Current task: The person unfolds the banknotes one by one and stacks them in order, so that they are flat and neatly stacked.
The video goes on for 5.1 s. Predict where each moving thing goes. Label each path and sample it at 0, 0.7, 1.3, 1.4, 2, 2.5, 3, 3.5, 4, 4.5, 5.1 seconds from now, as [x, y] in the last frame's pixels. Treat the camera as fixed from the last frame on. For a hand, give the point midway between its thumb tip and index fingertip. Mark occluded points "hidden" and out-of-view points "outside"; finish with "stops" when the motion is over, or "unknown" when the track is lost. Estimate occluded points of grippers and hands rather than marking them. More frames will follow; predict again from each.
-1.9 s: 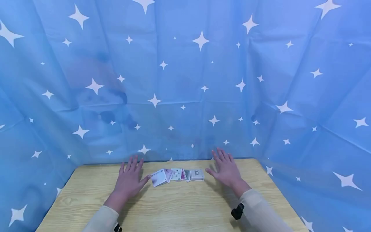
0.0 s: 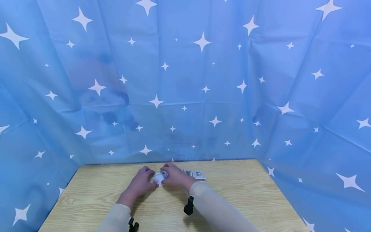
blue-white 10 banknote: [159, 179] [159, 179] [160, 179] [160, 179] [164, 178] [174, 183] [179, 189] [179, 190] [182, 190] [184, 191] [185, 192]
left hand: [161, 180] [162, 179] [162, 179] [162, 179] [165, 178] [175, 183] [181, 186] stops
right hand: [165, 177] [166, 180] [166, 176] [166, 176] [170, 174] [181, 179] [187, 183] [189, 183] [191, 184] [194, 183] [195, 185]

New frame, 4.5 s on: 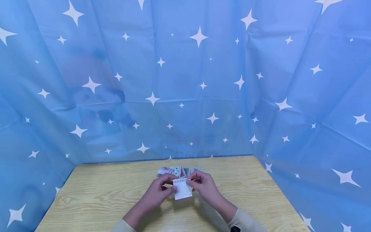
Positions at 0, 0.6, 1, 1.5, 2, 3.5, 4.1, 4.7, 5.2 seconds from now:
blue-white 10 banknote: [182, 189] [182, 190] [180, 191] [180, 194] [182, 195] [182, 199] stops
left hand: [183, 184] [181, 184] [178, 184] [180, 186] [181, 187] [179, 195] [179, 194] [171, 173] [168, 167]
right hand: [191, 181] [193, 182] [196, 182] [193, 184] [192, 185] [193, 193] [193, 193] [187, 178] [176, 168]

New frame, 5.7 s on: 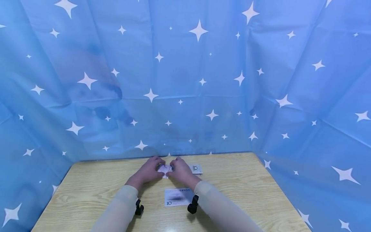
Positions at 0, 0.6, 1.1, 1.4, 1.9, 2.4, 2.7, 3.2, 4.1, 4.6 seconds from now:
purple 5 banknote: [165, 171] [164, 170] [164, 171] [165, 169] [170, 176] [172, 176] [172, 175] [176, 176] [178, 182] [177, 181]
left hand: [169, 169] [168, 168] [167, 165] [168, 164] [173, 169] [174, 169] [174, 168] [176, 173] [182, 175] [181, 174]
right hand: [172, 171] [172, 170] [171, 167] [173, 165] [178, 169] [182, 173] [182, 178] [186, 174] stops

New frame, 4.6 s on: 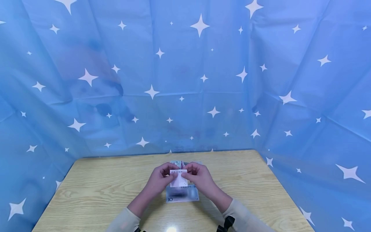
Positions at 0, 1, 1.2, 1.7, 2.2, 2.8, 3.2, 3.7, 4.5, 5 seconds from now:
purple 5 banknote: [179, 179] [181, 179] [182, 179] [180, 179] [180, 181] [181, 182] [181, 183] [182, 187] [182, 191] [182, 192]
left hand: [182, 172] [184, 173] [184, 173] [179, 175] [178, 174] [179, 175] [180, 177] [180, 181] [180, 186] [180, 187]
right hand: [187, 173] [190, 172] [191, 172] [194, 172] [197, 174] [193, 175] [194, 176] [195, 180] [194, 185] [193, 186]

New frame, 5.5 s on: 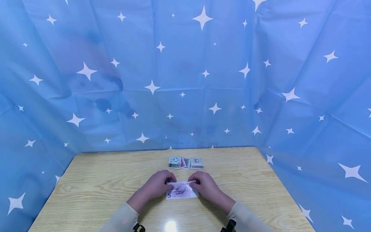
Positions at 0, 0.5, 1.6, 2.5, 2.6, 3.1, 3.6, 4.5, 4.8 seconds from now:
left hand: [180, 185] [180, 186] [178, 184] [176, 158] [176, 158] [179, 160] [179, 161] [178, 158] [177, 155]
right hand: [193, 184] [193, 184] [193, 183] [185, 159] [184, 159] [182, 161] stops

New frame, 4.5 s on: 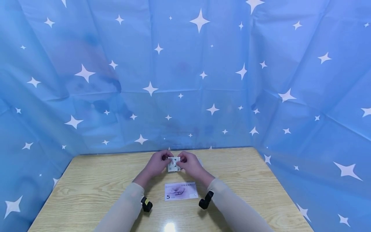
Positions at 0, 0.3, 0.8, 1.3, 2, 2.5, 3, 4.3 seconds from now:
right hand: [181, 162] [182, 163] [184, 162] [183, 158] [181, 161] [181, 161] [183, 161] [191, 163]

